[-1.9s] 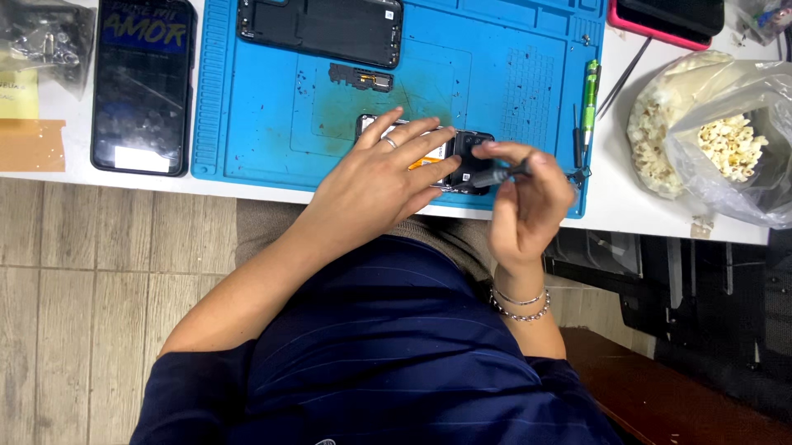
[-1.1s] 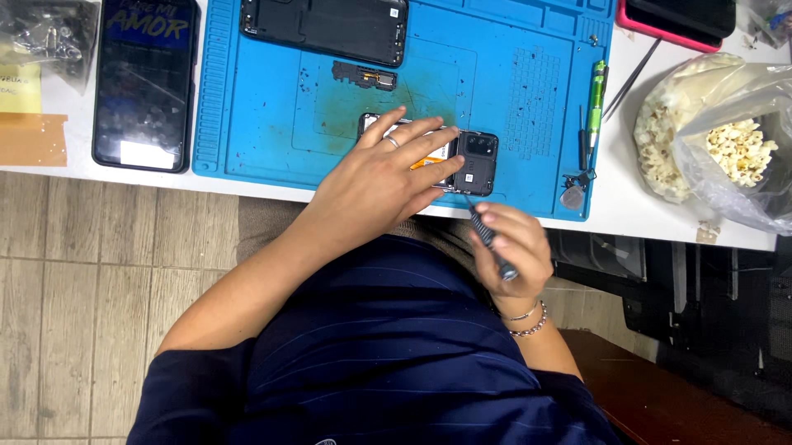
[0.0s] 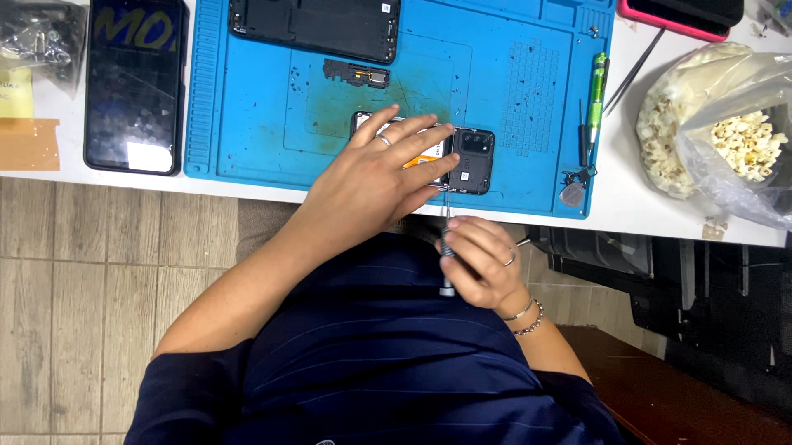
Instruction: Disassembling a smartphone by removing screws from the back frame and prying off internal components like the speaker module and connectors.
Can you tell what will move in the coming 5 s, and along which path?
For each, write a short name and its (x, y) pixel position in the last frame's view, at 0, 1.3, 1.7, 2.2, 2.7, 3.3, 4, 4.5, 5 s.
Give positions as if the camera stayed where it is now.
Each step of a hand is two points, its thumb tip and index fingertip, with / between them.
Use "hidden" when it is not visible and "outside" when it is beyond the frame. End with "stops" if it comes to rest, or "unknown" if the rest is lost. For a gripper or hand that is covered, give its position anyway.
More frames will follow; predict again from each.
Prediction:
gray precision screwdriver: (447, 246) (468, 241) (483, 236) (523, 223) (562, 224) (564, 157) (534, 161) (567, 114) (574, 154)
left hand: (439, 186)/(454, 163) (440, 175)/(442, 187) (449, 181)/(440, 200) (461, 95)/(451, 113) (434, 87)/(438, 86) (369, 181)/(377, 111) (369, 180)/(376, 116) (365, 182)/(378, 120) (364, 180)/(373, 145)
right hand: (440, 244)/(446, 260) (459, 237)/(463, 254) (474, 233)/(481, 250) (507, 224)/(525, 239) (546, 220)/(618, 244) (560, 161)/(642, 147) (521, 167)/(590, 147) (556, 118)/(638, 100) (563, 160)/(647, 166)

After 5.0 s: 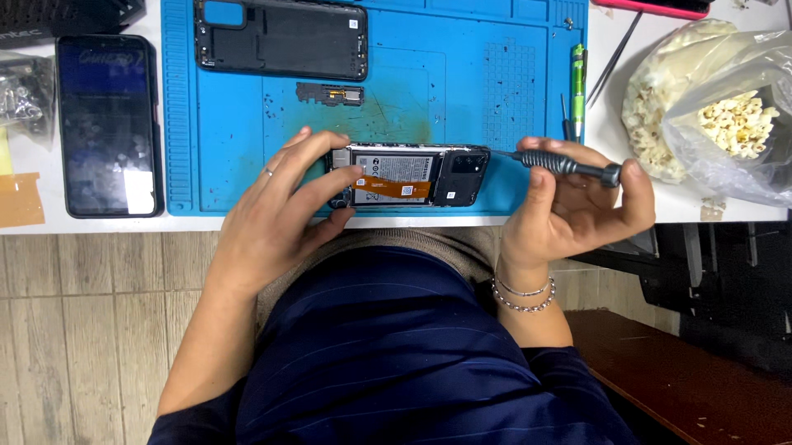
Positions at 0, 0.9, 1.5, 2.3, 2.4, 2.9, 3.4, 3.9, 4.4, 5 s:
gray precision screwdriver: (556, 163) (551, 182) (545, 181) (570, 150) (570, 149) (559, 110) (543, 105) (553, 108) stops
right hand: (546, 169)/(629, 172) (553, 187)/(609, 195) (556, 182)/(603, 195) (553, 154)/(650, 145) (550, 153)/(649, 145) (541, 113)/(630, 70) (534, 110)/(591, 63) (542, 114)/(613, 70) (539, 115)/(619, 73) (542, 110)/(623, 73)

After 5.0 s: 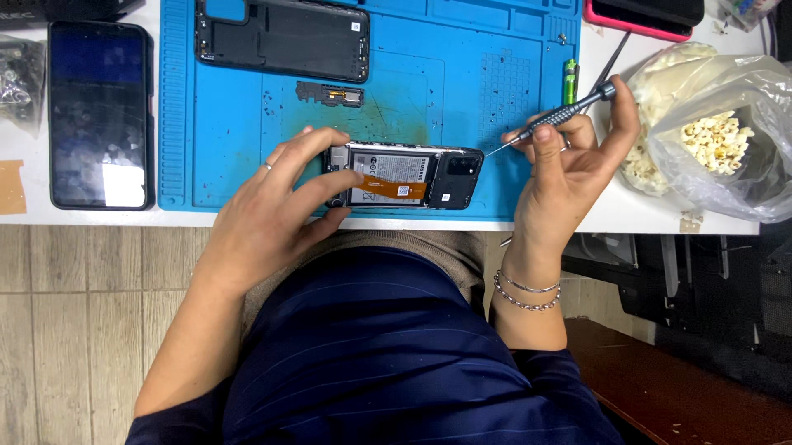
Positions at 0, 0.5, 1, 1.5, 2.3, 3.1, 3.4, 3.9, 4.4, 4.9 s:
gray precision screwdriver: (554, 117) (564, 122) (568, 126) stops
left hand: (345, 203)/(355, 180) (354, 208)/(367, 156) (449, 151)/(459, 145) (450, 148)/(456, 154) (459, 144)/(459, 158) (465, 155)/(453, 141) (453, 127)/(448, 136) (454, 127)/(460, 137) (424, 84)/(423, 96) (430, 202)/(424, 148)
right hand: (540, 118)/(618, 86) (552, 122)/(626, 92) (555, 130)/(631, 100) stops

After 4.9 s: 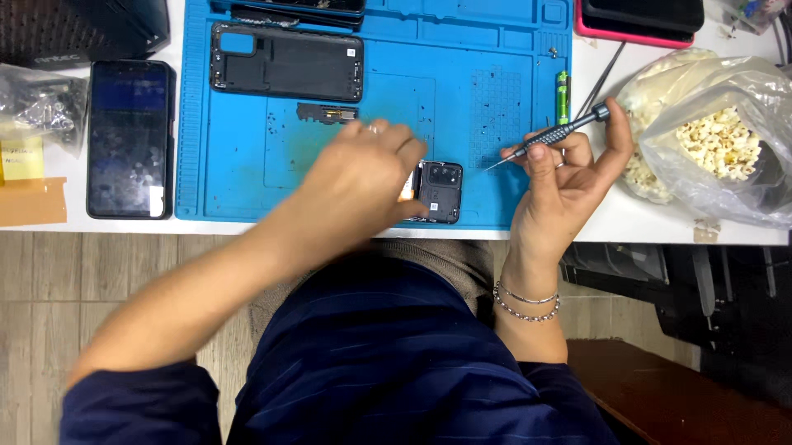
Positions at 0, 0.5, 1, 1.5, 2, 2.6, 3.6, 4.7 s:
gray precision screwdriver: (552, 136) (546, 168) (511, 219) (482, 242) (481, 234) (478, 233) (468, 227) (485, 218)
left hand: (422, 212)/(413, 161) (417, 221)/(438, 170) (417, 219)/(439, 172) (420, 213)/(440, 174) (421, 193)/(439, 172) (417, 191)/(438, 173) (416, 191)/(437, 171) (415, 198)/(435, 168)
right hand: (538, 140)/(613, 109) (523, 170)/(623, 157) (491, 221)/(572, 245) (462, 235)/(485, 224) (469, 238)/(517, 285) (466, 241)/(514, 282) (437, 253)/(503, 273) (488, 216)/(532, 242)

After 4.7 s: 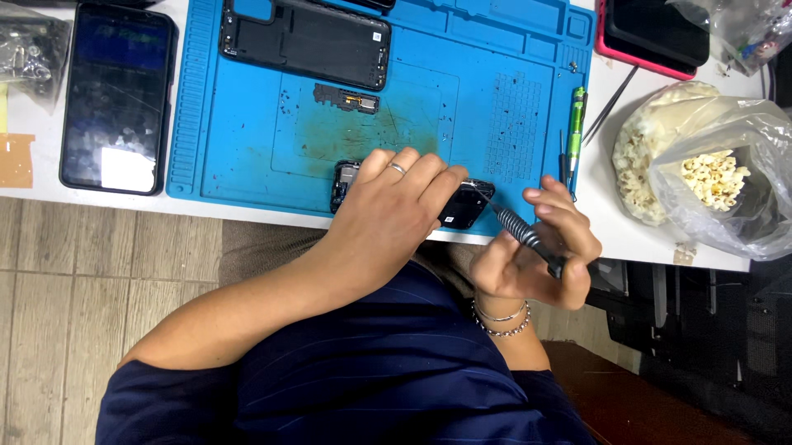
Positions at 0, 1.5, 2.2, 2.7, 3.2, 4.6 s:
gray precision screwdriver: (520, 231) (529, 237) (522, 242) (519, 244) (518, 243) (487, 123)
right hand: (517, 229)/(577, 263) (517, 237)/(592, 273) (510, 243)/(582, 286) (510, 244)/(578, 287) (507, 243)/(576, 289) (482, 137)/(504, 55)

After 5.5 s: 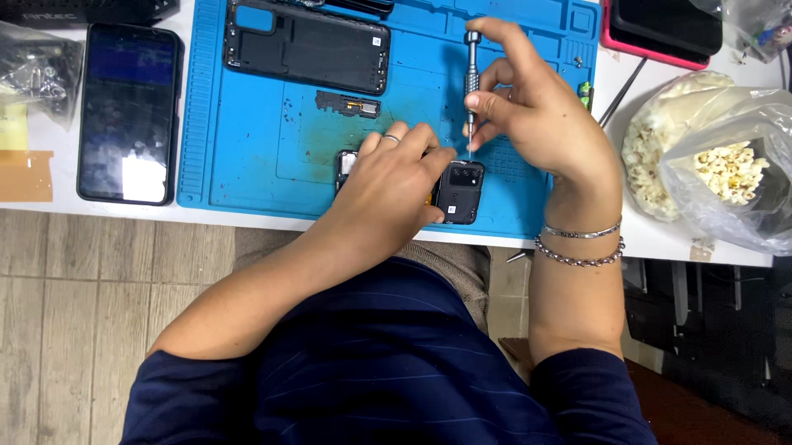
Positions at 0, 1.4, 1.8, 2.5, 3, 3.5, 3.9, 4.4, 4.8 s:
gray precision screwdriver: (471, 90) (524, 138) (515, 200) (500, 219) (483, 239) (493, 229) (499, 221) (505, 219) (496, 188)
left hand: (434, 217)/(446, 162) (437, 230)/(432, 169) (433, 228)/(445, 167) (435, 228)/(448, 171) (433, 224)/(450, 173) (436, 232)/(451, 173) (437, 232)/(450, 173) (438, 232)/(450, 172) (439, 228)/(445, 165)
right hand: (467, 101)/(465, 31) (504, 141)/(581, 108) (501, 198)/(574, 223) (486, 235)/(547, 254) (502, 287)/(492, 223) (468, 249)/(537, 276) (492, 223)/(547, 263) (511, 216)/(554, 252) (496, 192)/(546, 199)

